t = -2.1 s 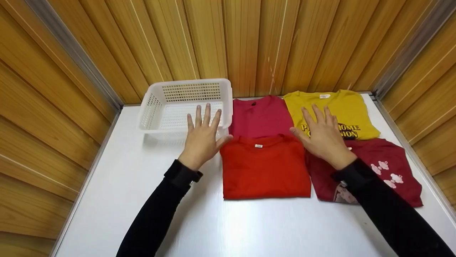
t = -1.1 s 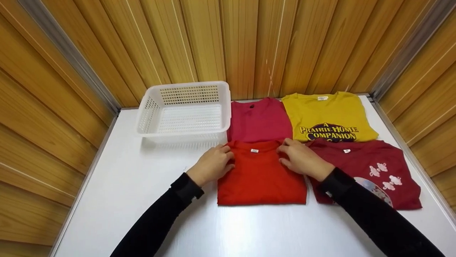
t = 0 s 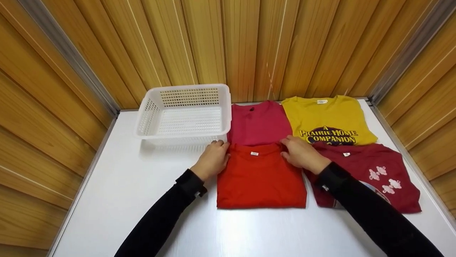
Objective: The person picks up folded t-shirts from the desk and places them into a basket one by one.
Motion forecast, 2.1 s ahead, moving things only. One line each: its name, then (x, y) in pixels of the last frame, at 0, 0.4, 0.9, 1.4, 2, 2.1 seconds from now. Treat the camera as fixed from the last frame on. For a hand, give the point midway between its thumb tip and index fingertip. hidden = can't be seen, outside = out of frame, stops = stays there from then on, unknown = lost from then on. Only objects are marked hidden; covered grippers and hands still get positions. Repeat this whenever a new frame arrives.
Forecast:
bright red folded t-shirt: (261, 177) (261, 178) (262, 172) (261, 142) (244, 140) (240, 139)
left hand: (234, 151) (232, 154) (233, 150) (226, 132) (208, 122) (203, 121)
right hand: (285, 150) (286, 153) (291, 143) (303, 125) (288, 119) (283, 120)

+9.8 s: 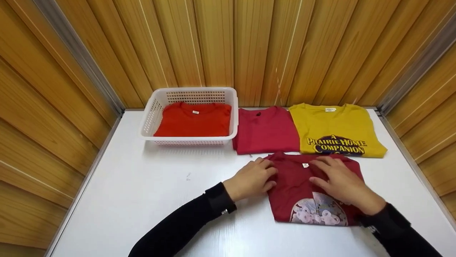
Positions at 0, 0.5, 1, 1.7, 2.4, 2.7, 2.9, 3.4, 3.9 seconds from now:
maroon t-shirt with floral print: (313, 188) (312, 187) (287, 188) (263, 185) (263, 185) (264, 185) (264, 187) (266, 184) (262, 164)
left hand: (281, 180) (287, 186) (263, 187) (240, 181) (232, 157) (231, 161) (230, 163) (231, 158) (223, 140)
right hand: (314, 174) (334, 180) (310, 179) (289, 172) (295, 159) (295, 160) (295, 164) (299, 158) (303, 141)

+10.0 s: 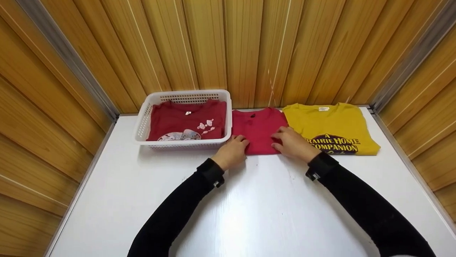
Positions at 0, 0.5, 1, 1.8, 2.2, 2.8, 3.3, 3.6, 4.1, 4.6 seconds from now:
pink folded t-shirt: (259, 132) (258, 145) (256, 161) (258, 166) (259, 174) (259, 176) (259, 177) (259, 177) (260, 179) (258, 171)
left hand: (250, 151) (244, 164) (241, 183) (241, 167) (241, 175) (236, 161) (237, 155) (237, 155) (234, 157) (233, 149)
right hand: (275, 144) (271, 160) (273, 178) (277, 161) (278, 168) (282, 151) (280, 149) (280, 152) (282, 151) (286, 143)

